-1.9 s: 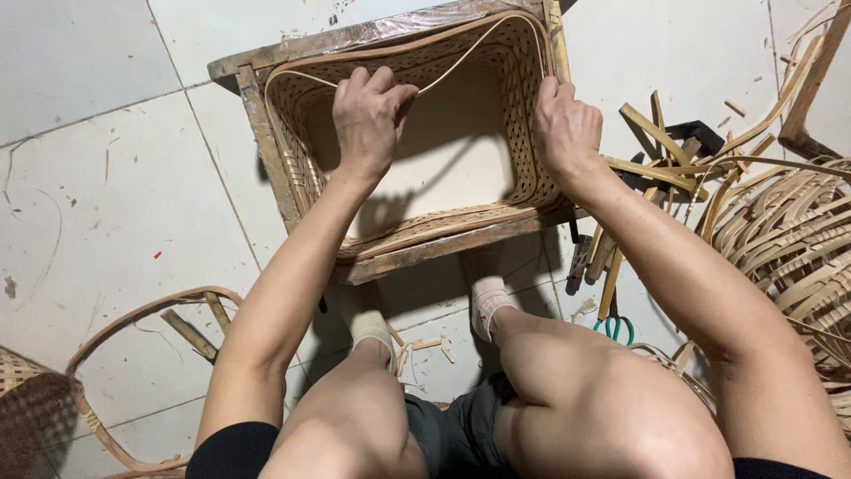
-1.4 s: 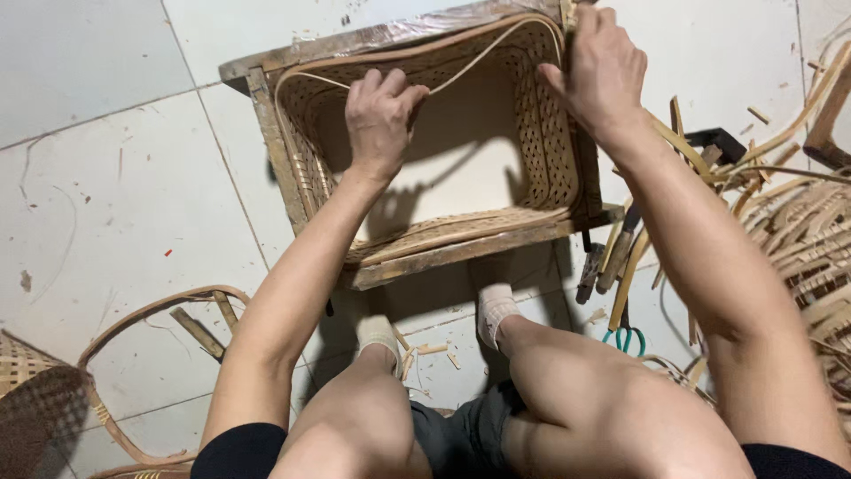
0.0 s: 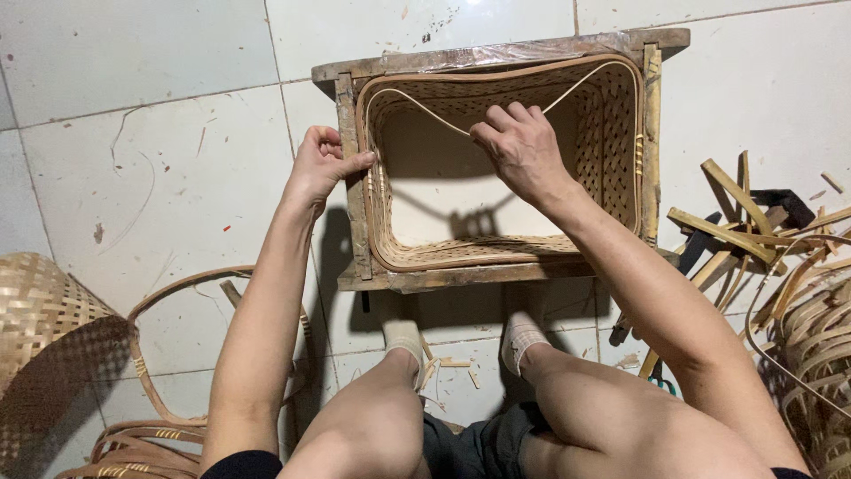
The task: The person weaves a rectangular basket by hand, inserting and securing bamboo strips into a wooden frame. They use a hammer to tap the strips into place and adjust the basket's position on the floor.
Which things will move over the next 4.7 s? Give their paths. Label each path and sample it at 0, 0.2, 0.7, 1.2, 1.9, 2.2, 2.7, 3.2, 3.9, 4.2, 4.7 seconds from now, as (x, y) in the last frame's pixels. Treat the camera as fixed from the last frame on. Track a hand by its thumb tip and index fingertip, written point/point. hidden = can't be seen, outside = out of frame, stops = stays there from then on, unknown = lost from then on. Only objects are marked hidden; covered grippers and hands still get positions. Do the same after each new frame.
woven basket in wooden frame: (500, 162) (501, 162) (502, 164) (488, 169) (480, 173) (482, 174) (485, 174) (485, 173) (481, 166) (472, 167) (500, 166)
thin bamboo rim hoop: (479, 133) (477, 137) (473, 119) (500, 119) (489, 125) (489, 123) (490, 115) (490, 107) (489, 99) (493, 100) (493, 93)
left hand: (370, 155)/(340, 137) (370, 156)/(342, 139) (375, 156)/(339, 135) (505, 139)/(485, 111) (513, 130)/(489, 51) (512, 124)/(486, 53) (513, 117)/(484, 51) (511, 112)/(473, 60) (508, 197)/(506, 160) (505, 263)/(504, 252) (508, 295)/(508, 252)
right hand: (476, 134)/(480, 129) (481, 137)/(482, 133) (474, 118)/(477, 117) (459, 275)/(466, 254) (444, 280)/(458, 267) (444, 278)/(460, 267) (444, 273)/(458, 262) (440, 267)/(454, 255) (584, 250)/(577, 244) (614, 222)/(643, 240) (444, 200)/(443, 190)

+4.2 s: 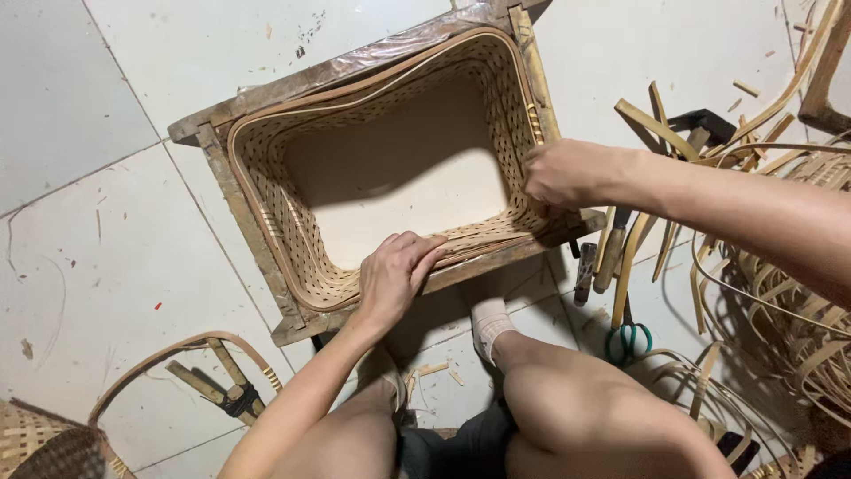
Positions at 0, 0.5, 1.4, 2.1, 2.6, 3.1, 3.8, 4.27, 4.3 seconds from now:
woven basket in wooden frame: (383, 166) (411, 157) (418, 150) (404, 143) (426, 132) (336, 141) (364, 210) (391, 210) (392, 206)
thin bamboo rim hoop: (372, 96) (373, 88) (372, 82) (418, 147) stops
wooden-handled knife: (614, 239) (614, 239) (614, 239) (614, 239) (614, 239) (614, 239) (639, 203) (633, 226) (629, 214)
left hand: (440, 254)/(439, 242) (458, 282)/(443, 241) (460, 273)/(451, 243) (313, 293)/(282, 274) (379, 281)/(338, 256) (361, 261)/(350, 210) (436, 382)/(431, 314) (256, 205)/(232, 182) (258, 201)/(235, 177)
right hand: (540, 180)/(571, 190) (363, 209)/(361, 197) (281, 202)/(296, 205) (475, 244)/(462, 202) (545, 222)/(574, 142) (506, 283)/(497, 252) (601, 205)/(629, 173) (637, 197)/(647, 181) (630, 184)/(637, 170)

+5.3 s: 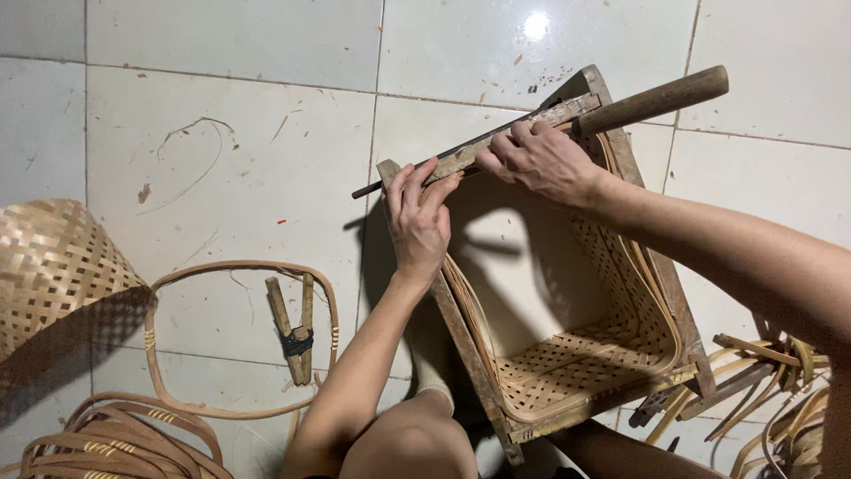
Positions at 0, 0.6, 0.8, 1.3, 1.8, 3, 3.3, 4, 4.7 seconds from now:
woven basket in wooden frame: (552, 266) (546, 267) (549, 265) (545, 267) (548, 265) (537, 271) (527, 268) (537, 271) (532, 274)
wooden-handled knife: (585, 124) (563, 75) (558, 72) (538, 113) (503, 86) (752, 249) (719, 124) (673, 51) (691, 59)
left hand: (436, 204)/(454, 180) (435, 195)/(419, 165) (434, 195)/(384, 161) (434, 197)/(372, 159) (432, 205)/(373, 163) (476, 175)/(485, 138) (505, 156)/(519, 133) (501, 167)/(517, 146) (500, 164)/(518, 141)
right hand: (513, 162)/(487, 145) (492, 125)/(493, 134) (494, 130)/(505, 130) (486, 159)/(445, 154) (458, 146)/(482, 144) (709, 223)/(708, 229) (601, 120)/(605, 118) (569, 103)/(572, 91) (593, 105)/(607, 92)

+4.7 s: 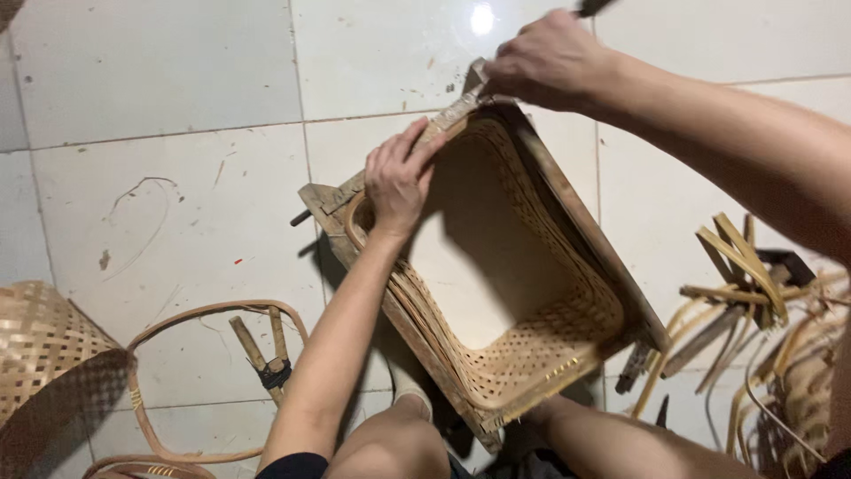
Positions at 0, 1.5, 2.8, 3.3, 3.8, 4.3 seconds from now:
woven basket in wooden frame: (485, 259) (479, 179) (508, 200) (507, 202) (507, 205) (501, 199)
wooden-handled knife: (565, 27) (780, 469) stops
hammer: (711, 333) (711, 333) (711, 330) (758, 318) (834, 276) (710, 375)
left hand: (433, 161)/(442, 136) (438, 290)/(460, 248) (497, 323)/(503, 279) (503, 323)/(509, 276) (495, 321)/(498, 277) (493, 318)/(493, 275)
right hand: (495, 87)/(509, 72) (607, 282)/(616, 260) (741, 287)/(757, 298) (765, 286)/(779, 282) (834, 262)/(835, 253) (679, 354)/(659, 300)

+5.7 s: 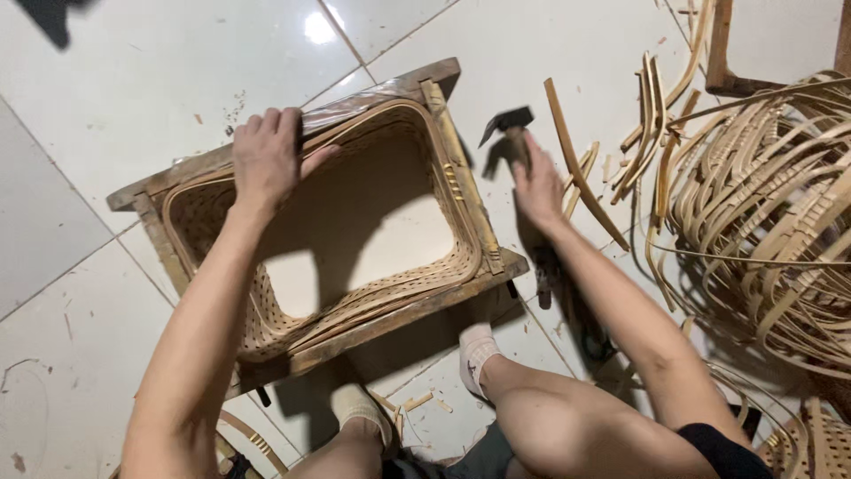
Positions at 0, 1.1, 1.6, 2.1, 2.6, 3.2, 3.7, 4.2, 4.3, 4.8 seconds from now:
woven basket in wooden frame: (326, 229) (310, 214) (244, 182) (312, 233) (318, 214) (284, 243) stops
hammer: (539, 206) (533, 244) stops
flat bamboo brace strip: (577, 173) (577, 173) (581, 173) (566, 212) (437, 410) (316, 242) (327, 206) (329, 199) (331, 198) (338, 188)
left hand: (339, 150)/(295, 114) (356, 309)/(385, 284) (383, 322)/(367, 276) (414, 366)/(395, 343) (443, 277)/(440, 256) (392, 210)/(401, 195) (389, 205)/(396, 196) (376, 199)/(378, 204) (379, 198)/(382, 204) (388, 190)/(388, 189)
right hand: (514, 153)/(524, 113) (594, 153)/(599, 140) (601, 230)/(618, 210) (642, 253)/(646, 239) (478, 42)/(463, 57) (241, 121)/(251, 123) (249, 106)/(252, 109) (265, 139)/(254, 131) (271, 138)/(258, 130) (270, 141)/(265, 135)

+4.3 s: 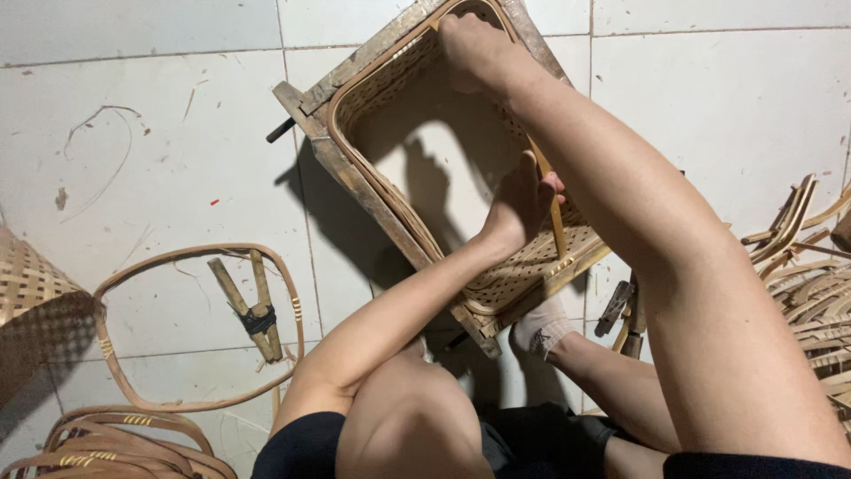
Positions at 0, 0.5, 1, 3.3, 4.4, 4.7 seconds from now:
flat bamboo brace strip: (535, 149) (540, 143) (509, 124) (501, 82) stops
flat bamboo brace strip: hidden hidden hidden (518, 207) (491, 176) (495, 167)
left hand: (553, 173)/(546, 179) (559, 170)/(553, 168) (546, 208)/(535, 205) (537, 248)/(539, 242) (517, 213)/(517, 213) (519, 210)/(519, 212)
right hand: (468, 57)/(461, 43) (465, 59)/(462, 51) (696, 145)/(698, 122) unknown

